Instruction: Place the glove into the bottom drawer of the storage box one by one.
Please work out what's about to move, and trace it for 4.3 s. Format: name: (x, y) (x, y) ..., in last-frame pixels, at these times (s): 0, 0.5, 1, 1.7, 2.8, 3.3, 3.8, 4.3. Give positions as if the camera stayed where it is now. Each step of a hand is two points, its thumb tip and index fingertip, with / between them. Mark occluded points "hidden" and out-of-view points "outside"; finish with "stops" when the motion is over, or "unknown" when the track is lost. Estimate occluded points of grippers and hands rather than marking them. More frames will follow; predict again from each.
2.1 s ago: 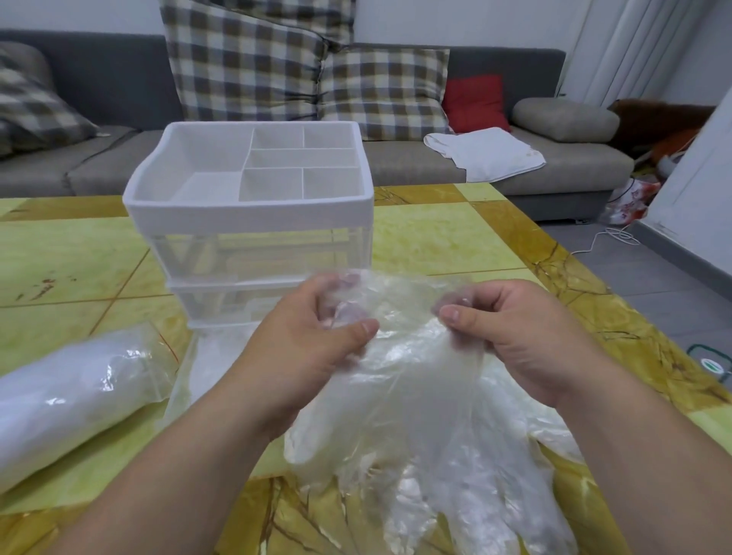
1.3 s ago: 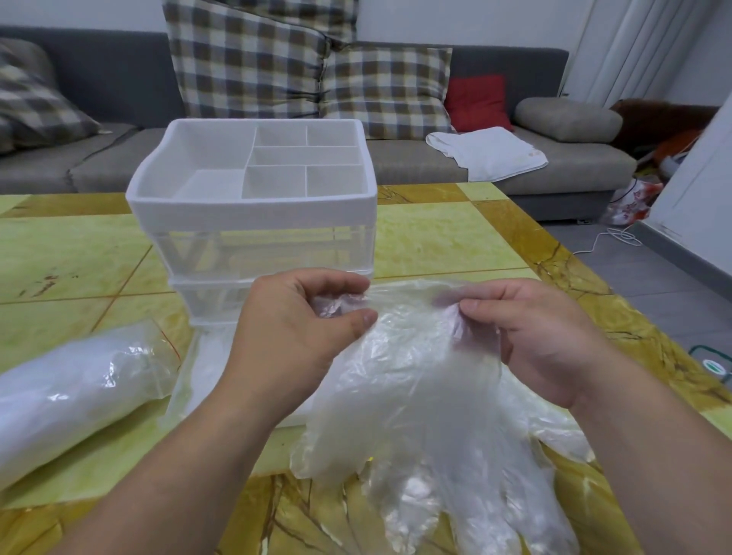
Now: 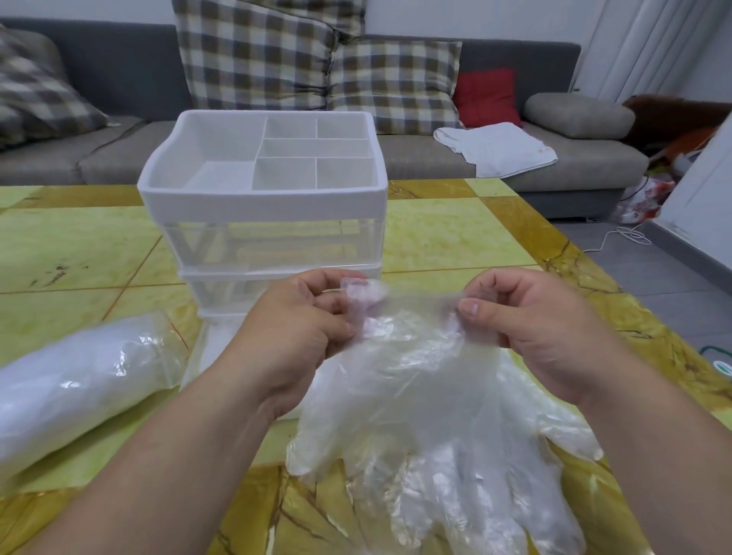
clear disposable plastic glove: (398, 383) (401, 381) (388, 362) (395, 373) (331, 357) (405, 378) (433, 381) (439, 389)
left hand: (348, 340)/(371, 287) (380, 329)/(378, 292) (363, 283)/(371, 258) (381, 327)/(388, 335) (316, 316)/(322, 320) (386, 358)/(389, 354) (407, 352)/(411, 346) (420, 361)/(425, 361)
right hand: (455, 307)/(462, 314) (450, 306)/(458, 313) (449, 325)/(451, 318) (448, 323)/(437, 318) (508, 311)/(506, 324) (504, 288)/(503, 310) (506, 291)/(480, 278) (467, 332)/(456, 298)

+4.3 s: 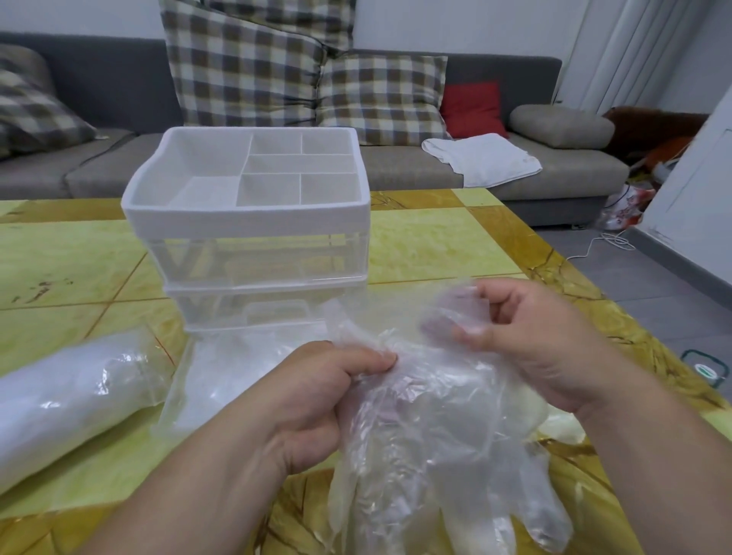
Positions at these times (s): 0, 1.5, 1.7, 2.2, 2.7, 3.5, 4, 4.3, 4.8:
clear disposable plastic glove: (423, 400) (381, 401) (356, 408) (327, 355) (263, 363) (281, 366) (285, 371) (286, 371) (291, 372)
left hand: (403, 373)/(410, 372) (384, 347)/(362, 291) (352, 312)/(330, 344) (244, 306)/(232, 339) (208, 331)/(208, 354) (249, 373)/(271, 368) (296, 395)/(302, 329) (307, 402)/(303, 340) (292, 398)/(302, 331)
right hand: (449, 343)/(438, 310) (403, 292)/(408, 333) (373, 330)/(376, 319) (412, 257)/(405, 224) (307, 368)/(282, 364) (300, 391)/(269, 373) (297, 379)/(300, 366) (298, 366)/(294, 364) (311, 382)/(313, 393)

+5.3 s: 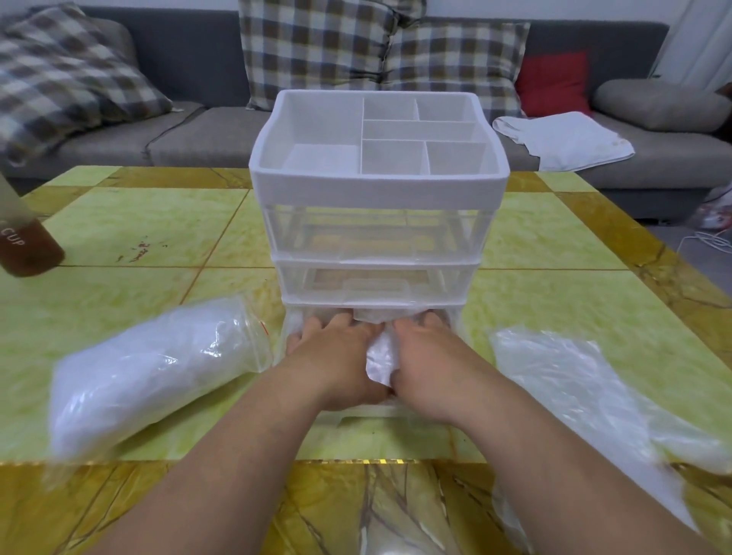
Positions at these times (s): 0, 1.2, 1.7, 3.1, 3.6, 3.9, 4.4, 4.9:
clear disposable plastic glove: (589, 400) (589, 400) (589, 400) (634, 461) outside outside (640, 410) (641, 401)
left hand: (400, 389)/(390, 315) (319, 367)/(338, 337) (401, 377)/(411, 353) (549, 464)/(558, 433) (615, 310)/(502, 258) (569, 327)/(533, 335) (499, 309)/(498, 337) (506, 315)/(501, 332)
right hand: (393, 375)/(388, 326) (362, 435)/(396, 404) (415, 360)/(439, 381) (577, 384)/(607, 389) (704, 343)/(635, 304) (637, 337)/(599, 297) (607, 294)/(585, 282) (609, 290)/(597, 267)

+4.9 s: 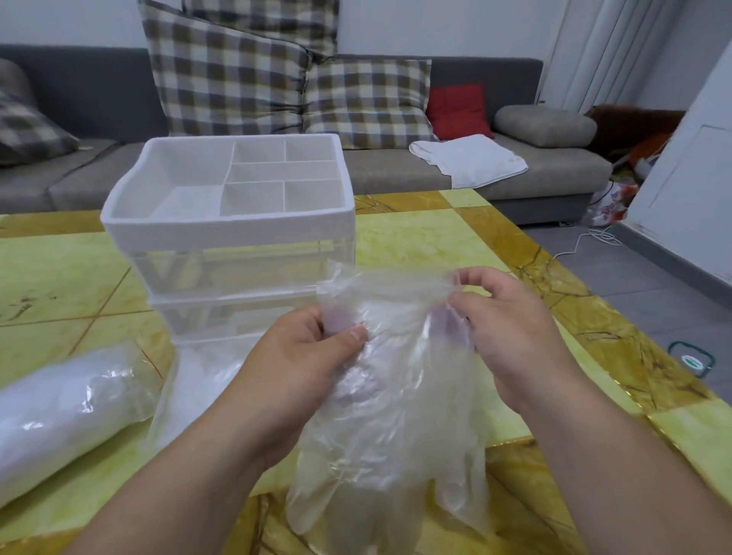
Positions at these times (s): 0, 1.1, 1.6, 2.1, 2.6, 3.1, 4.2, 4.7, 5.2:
clear disposable plastic glove: (395, 395) (377, 390) (383, 382) (379, 396) (376, 405) (337, 378) (383, 415) (313, 343) (230, 379)
left hand: (363, 331)/(365, 346) (343, 325)/(366, 325) (353, 332)/(363, 328) (346, 326)/(361, 332) (357, 309)/(372, 338) (293, 278)/(314, 282) (340, 390)/(331, 318) (284, 269)/(302, 285) (209, 343)/(199, 379)
right hand: (451, 297)/(440, 278) (457, 327)/(436, 325) (431, 307)/(431, 311) (424, 316)/(422, 324) (420, 321)/(411, 330) (450, 336)/(437, 301) (426, 369)/(407, 373) (432, 229)/(427, 184) (299, 383)/(283, 374)

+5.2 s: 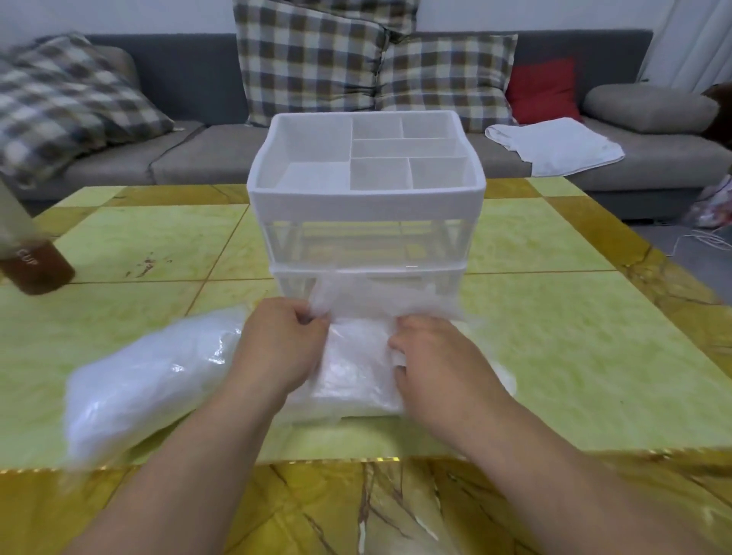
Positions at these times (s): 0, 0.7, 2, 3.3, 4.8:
clear disposable plastic glove: (366, 349) (356, 354) (379, 357) (389, 350) (379, 355)
left hand: (320, 314)/(312, 346) (279, 310)/(291, 307) (390, 393)/(380, 324) (386, 385)/(377, 321) (329, 367)/(332, 366)
right hand: (404, 361)/(388, 351) (378, 376)/(366, 356) (399, 351)/(402, 360) (406, 397)/(414, 406) (428, 364)/(416, 381)

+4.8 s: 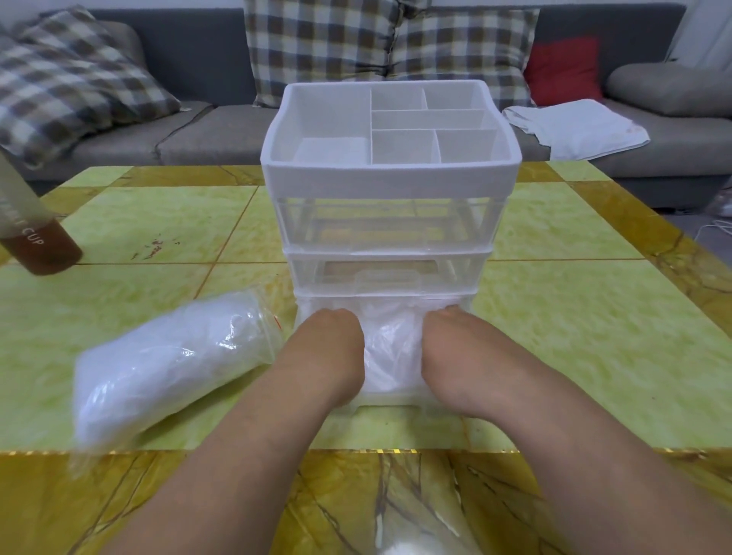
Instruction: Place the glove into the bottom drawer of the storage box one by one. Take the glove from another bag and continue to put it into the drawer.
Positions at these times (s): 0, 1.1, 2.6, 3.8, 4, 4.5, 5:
clear disposable plastic glove: (391, 343) (352, 346) stops
clear plastic bag of gloves: (172, 366) (185, 352) (208, 353) (239, 343) stops
crumpled bunch of plastic gloves: hidden (210, 331) (258, 306) (596, 336) (633, 364) (664, 414) (666, 427)
left hand: (342, 354)/(346, 354) (200, 402)/(212, 308) (203, 381)/(231, 295) (538, 297)/(578, 349) (579, 326)/(587, 342) (584, 395)/(600, 382) (537, 408)/(636, 391)
right hand: (449, 353)/(437, 371) (323, 344)/(302, 348) (305, 316)/(298, 320) (664, 392)/(697, 393) outside (685, 327)/(650, 295) (658, 367)/(628, 341)

